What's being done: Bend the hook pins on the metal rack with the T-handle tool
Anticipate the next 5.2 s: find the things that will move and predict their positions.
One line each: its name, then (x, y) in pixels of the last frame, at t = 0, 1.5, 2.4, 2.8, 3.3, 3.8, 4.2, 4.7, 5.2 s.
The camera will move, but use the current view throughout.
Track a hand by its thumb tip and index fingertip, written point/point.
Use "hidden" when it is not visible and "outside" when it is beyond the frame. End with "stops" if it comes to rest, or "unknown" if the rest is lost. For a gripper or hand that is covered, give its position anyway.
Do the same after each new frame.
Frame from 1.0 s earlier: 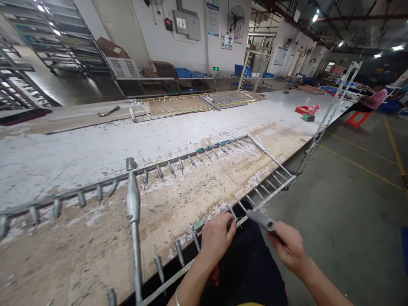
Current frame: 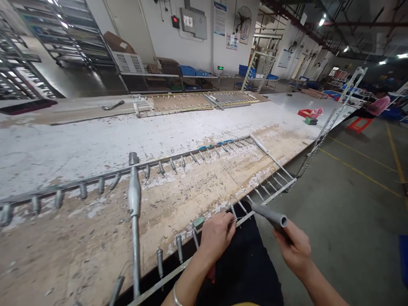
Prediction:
gray metal T-handle tool: (275, 224) (253, 245) (277, 224) (254, 221) (261, 219) (259, 219) (251, 223) (259, 224) (252, 223)
right hand: (274, 230)/(267, 219) (265, 247)/(256, 237) (275, 233)/(269, 221) (270, 232)/(264, 219) (271, 232)/(264, 219) (268, 230)/(260, 217) (262, 233)/(253, 221) (268, 234)/(259, 222) (266, 236)/(256, 225)

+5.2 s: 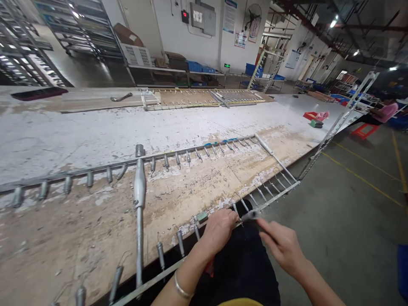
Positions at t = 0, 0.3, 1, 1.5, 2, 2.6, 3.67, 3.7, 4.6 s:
gray metal T-handle tool: (256, 221) (277, 224) (265, 223) (259, 222) (285, 213) (280, 207) (294, 214) (294, 214) (269, 209)
metal rack with hook pins: (139, 210) (140, 210) (139, 210) (139, 211) (138, 209) (131, 210) (131, 206) stops
left hand: (235, 217)/(233, 225) (235, 216)/(233, 224) (234, 218)/(233, 224) (234, 218)/(233, 225) (225, 225)/(226, 210) (222, 235)/(225, 227) (229, 208)/(225, 195) (229, 208)/(226, 194) (239, 204)/(237, 211)
right hand: (268, 234)/(259, 222) (273, 233)/(269, 220) (271, 235)/(263, 222) (270, 233)/(262, 219) (288, 224)/(288, 215) (282, 214)/(283, 210) (298, 220)/(296, 214) (298, 219)/(296, 213) (273, 217)/(267, 204)

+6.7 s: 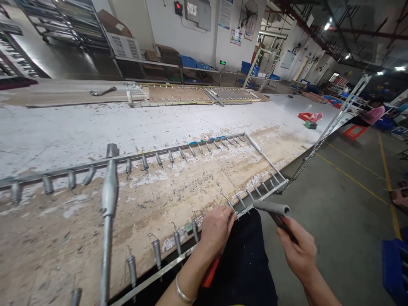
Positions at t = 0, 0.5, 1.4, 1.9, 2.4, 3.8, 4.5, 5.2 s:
gray metal T-handle tool: (277, 216) (257, 214) (271, 210) (252, 213) (257, 207) (254, 216) (257, 218) (262, 213)
metal rack with hook pins: (108, 217) (108, 219) (107, 220) (107, 220) (107, 220) (106, 220) (107, 218) (101, 220)
left hand: (233, 214)/(232, 218) (233, 213)/(233, 217) (233, 212)/(234, 217) (236, 212)/(235, 217) (234, 212)/(236, 216) (234, 212)/(233, 218) (233, 214)/(233, 218) (222, 216)/(223, 203)
right hand: (275, 228)/(273, 214) (268, 224)/(261, 211) (271, 222)/(266, 208) (263, 223)/(255, 209) (267, 217)/(259, 205) (264, 220)/(256, 209) (262, 225)/(256, 212) (265, 226)/(264, 214)

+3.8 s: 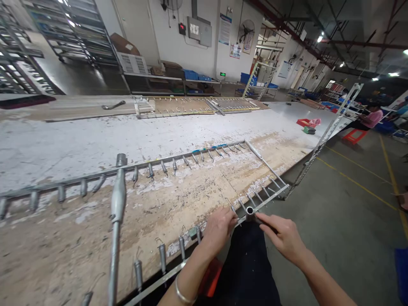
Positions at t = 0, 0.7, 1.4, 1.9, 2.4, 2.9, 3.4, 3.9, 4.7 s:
gray metal T-handle tool: (255, 218) (258, 221) (264, 217) (266, 212) (279, 205) (282, 211) (267, 215) (274, 212) (268, 215)
metal rack with hook pins: (117, 224) (118, 221) (112, 224) (117, 223) (126, 215) (121, 221) (120, 222) stops
left hand: (237, 216)/(236, 222) (235, 218)/(235, 222) (225, 221)/(226, 208) (237, 208)/(241, 207) (241, 211)/(242, 212) stops
right hand: (265, 223)/(257, 211) (264, 228)/(257, 215) (267, 229)/(266, 218) (272, 223)/(268, 214) (283, 217)/(279, 205) (283, 221)/(278, 208) (274, 223)/(269, 210) (279, 222)/(276, 209) (275, 223)/(269, 211)

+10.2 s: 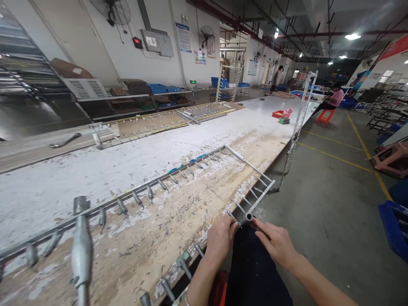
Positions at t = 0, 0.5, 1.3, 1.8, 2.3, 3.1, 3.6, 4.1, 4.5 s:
gray metal T-handle tool: (252, 224) (259, 219) (258, 224) (254, 224) (263, 221) (264, 219) (271, 214) (270, 209) (271, 212)
metal rack with hook pins: (83, 286) (84, 283) (83, 285) (82, 287) (82, 287) (84, 286) (104, 248) (102, 249) (99, 259)
left hand: (235, 222)/(237, 226) (235, 222)/(236, 226) (236, 224)/(237, 227) (235, 224)/(236, 227) (233, 222)/(236, 220) (222, 221)/(220, 212) (239, 211)/(242, 211) (241, 214)/(242, 216) (242, 213)/(242, 216)
right hand: (262, 231)/(253, 218) (265, 229)/(258, 217) (263, 231)/(254, 219) (263, 231)/(254, 219) (270, 231)/(263, 219) (269, 228)/(264, 217) (276, 220)/(272, 211) (274, 218)/(268, 205) (273, 219)/(266, 208)

